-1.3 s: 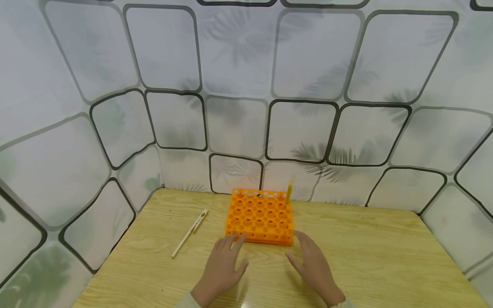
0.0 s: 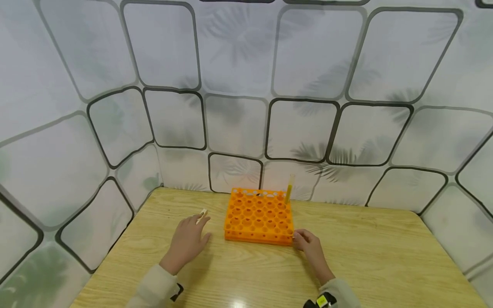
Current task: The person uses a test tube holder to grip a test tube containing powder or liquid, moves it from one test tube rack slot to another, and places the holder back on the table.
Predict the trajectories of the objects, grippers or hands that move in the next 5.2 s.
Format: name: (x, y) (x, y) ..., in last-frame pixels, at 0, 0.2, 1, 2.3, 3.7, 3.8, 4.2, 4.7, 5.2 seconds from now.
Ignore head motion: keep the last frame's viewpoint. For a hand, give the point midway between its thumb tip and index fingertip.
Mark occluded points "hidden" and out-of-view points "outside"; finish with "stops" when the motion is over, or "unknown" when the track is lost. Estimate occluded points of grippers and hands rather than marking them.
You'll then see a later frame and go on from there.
left hand: (210, 226) (207, 226) (204, 227) (195, 226) (194, 229) (193, 229) (193, 229) stops

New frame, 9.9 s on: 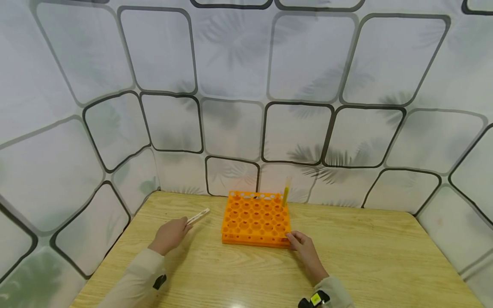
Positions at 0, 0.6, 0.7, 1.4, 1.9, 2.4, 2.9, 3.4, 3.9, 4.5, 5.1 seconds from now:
wooden test tube holder: (196, 217) (208, 202) (211, 201) (225, 185) (235, 177) (243, 175) (249, 175) (257, 174) (266, 174) (276, 175) (280, 175)
left hand: (189, 229) (199, 215) (201, 212) (216, 196) (223, 188) (230, 185) (238, 185) (244, 184) (255, 183) (265, 182) (268, 183)

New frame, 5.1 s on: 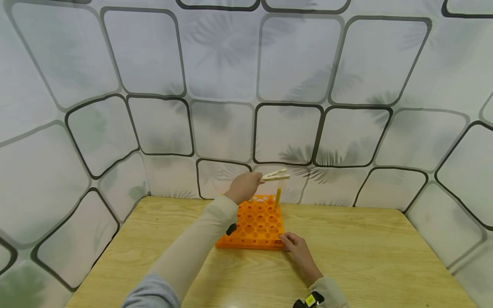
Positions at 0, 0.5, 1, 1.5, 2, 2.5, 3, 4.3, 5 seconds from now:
wooden test tube holder: (272, 176) (273, 177) (272, 181) (272, 183) (272, 187) (271, 189) (270, 191) (270, 195) (270, 196)
left hand: (260, 184) (261, 186) (261, 188) (262, 191) (262, 195) (263, 197) (261, 199) (262, 202) (262, 204)

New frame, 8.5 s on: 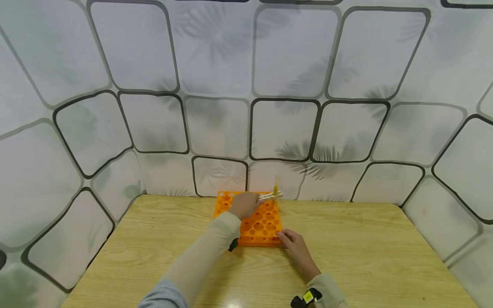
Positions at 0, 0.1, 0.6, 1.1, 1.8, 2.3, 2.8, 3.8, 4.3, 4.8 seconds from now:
wooden test tube holder: (267, 197) (266, 197) (267, 196) (267, 193) (268, 190) (269, 189) (268, 188) (263, 189) (258, 190) (253, 192)
test tube with yellow contents: (275, 192) (275, 193) (275, 191) (276, 189) (277, 186) (277, 184) (276, 184) (271, 185) (266, 186) (261, 186)
left hand: (260, 205) (260, 205) (260, 204) (260, 202) (260, 198) (261, 197) (260, 197) (255, 198) (250, 199) (245, 200)

